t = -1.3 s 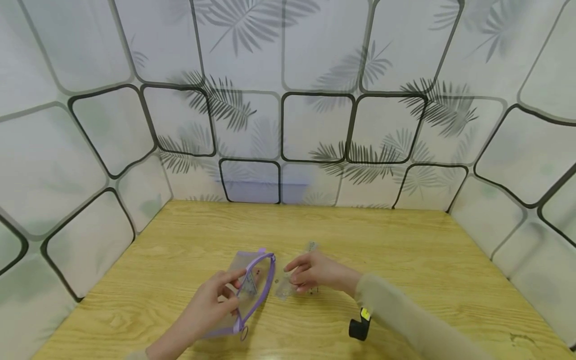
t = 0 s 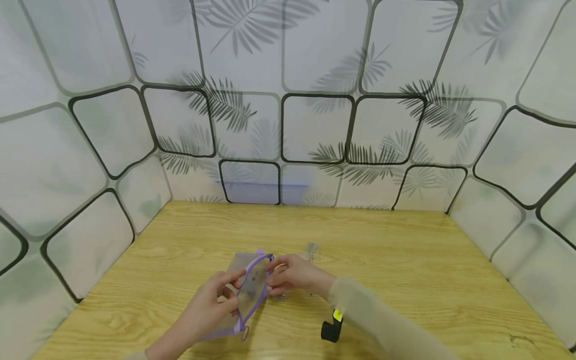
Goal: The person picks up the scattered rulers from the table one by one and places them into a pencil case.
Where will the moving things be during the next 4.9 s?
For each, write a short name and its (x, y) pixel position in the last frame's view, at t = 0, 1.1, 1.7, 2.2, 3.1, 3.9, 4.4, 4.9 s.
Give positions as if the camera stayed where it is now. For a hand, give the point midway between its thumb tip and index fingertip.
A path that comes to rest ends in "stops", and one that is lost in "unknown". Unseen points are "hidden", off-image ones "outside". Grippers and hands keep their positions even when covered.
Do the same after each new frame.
right hand: (267, 275) (258, 275) (271, 272) (288, 263) (300, 255) (299, 254) (296, 261) (298, 265)

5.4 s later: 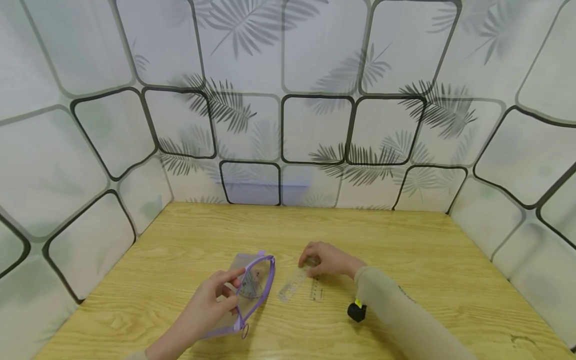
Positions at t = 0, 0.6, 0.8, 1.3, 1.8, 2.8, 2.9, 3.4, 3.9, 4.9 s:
clear stencil ruler: (300, 276) (303, 278) (303, 277) (304, 277) (306, 277) (309, 277) (309, 278) (309, 283) (312, 289) (306, 296)
right hand: (302, 271) (307, 273) (306, 273) (305, 272) (307, 275) (309, 273) (309, 273) (307, 278) (308, 283) (303, 288)

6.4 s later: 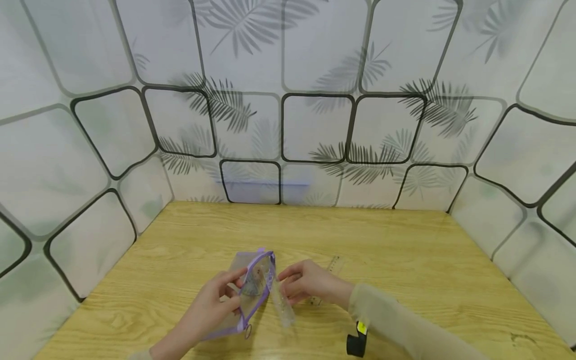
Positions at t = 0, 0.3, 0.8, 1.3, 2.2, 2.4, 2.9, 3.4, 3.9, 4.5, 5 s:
clear stencil ruler: (280, 298) (277, 299) (269, 297) (265, 295) (254, 295) (253, 295) (250, 296) hidden hidden hidden hidden
right hand: (280, 284) (277, 282) (272, 282) (267, 281) (260, 278) (259, 279) (258, 281) (261, 279) (265, 276) (279, 273) (296, 276)

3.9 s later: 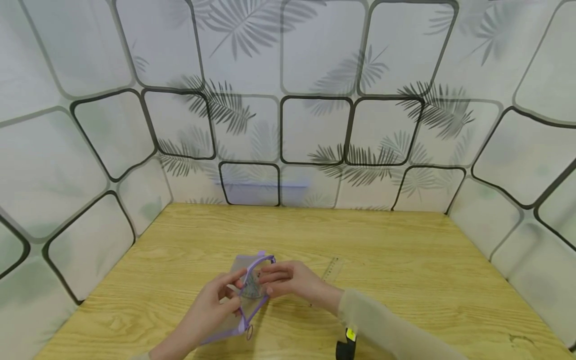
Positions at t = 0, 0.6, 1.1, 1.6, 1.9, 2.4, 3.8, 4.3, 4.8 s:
right hand: (264, 277) (278, 274) (294, 277) (309, 276) (315, 277) (318, 281) (323, 281) stops

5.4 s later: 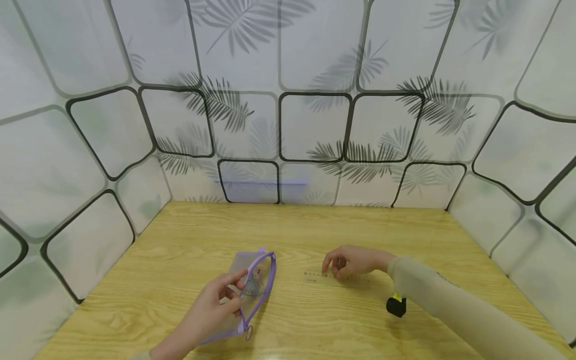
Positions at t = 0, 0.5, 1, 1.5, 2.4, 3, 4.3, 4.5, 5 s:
clear straight ruler with black markings: (337, 279) (337, 280) (331, 283) (318, 286) (299, 290) (287, 288) (259, 289) (256, 290) (251, 292)
right hand: (329, 273) (330, 274) (324, 276) (312, 278) (292, 277) (284, 278) (265, 276) (263, 275) (259, 274)

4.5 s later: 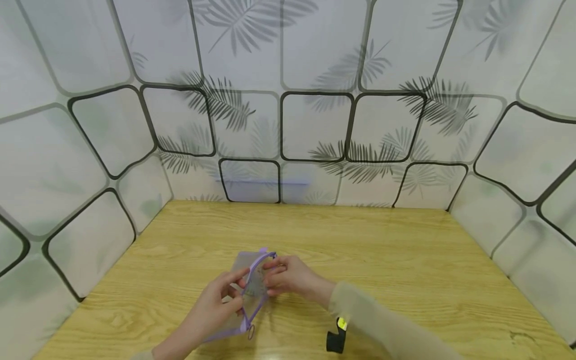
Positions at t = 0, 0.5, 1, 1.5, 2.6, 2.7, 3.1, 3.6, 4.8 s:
left hand: (246, 284) (245, 284) (246, 284) (245, 283) (252, 287) (254, 288) (261, 296) (268, 307) unknown
right hand: (264, 274) (260, 273) (257, 276) (260, 275) (281, 271) (284, 270) (296, 273) (309, 275) unknown

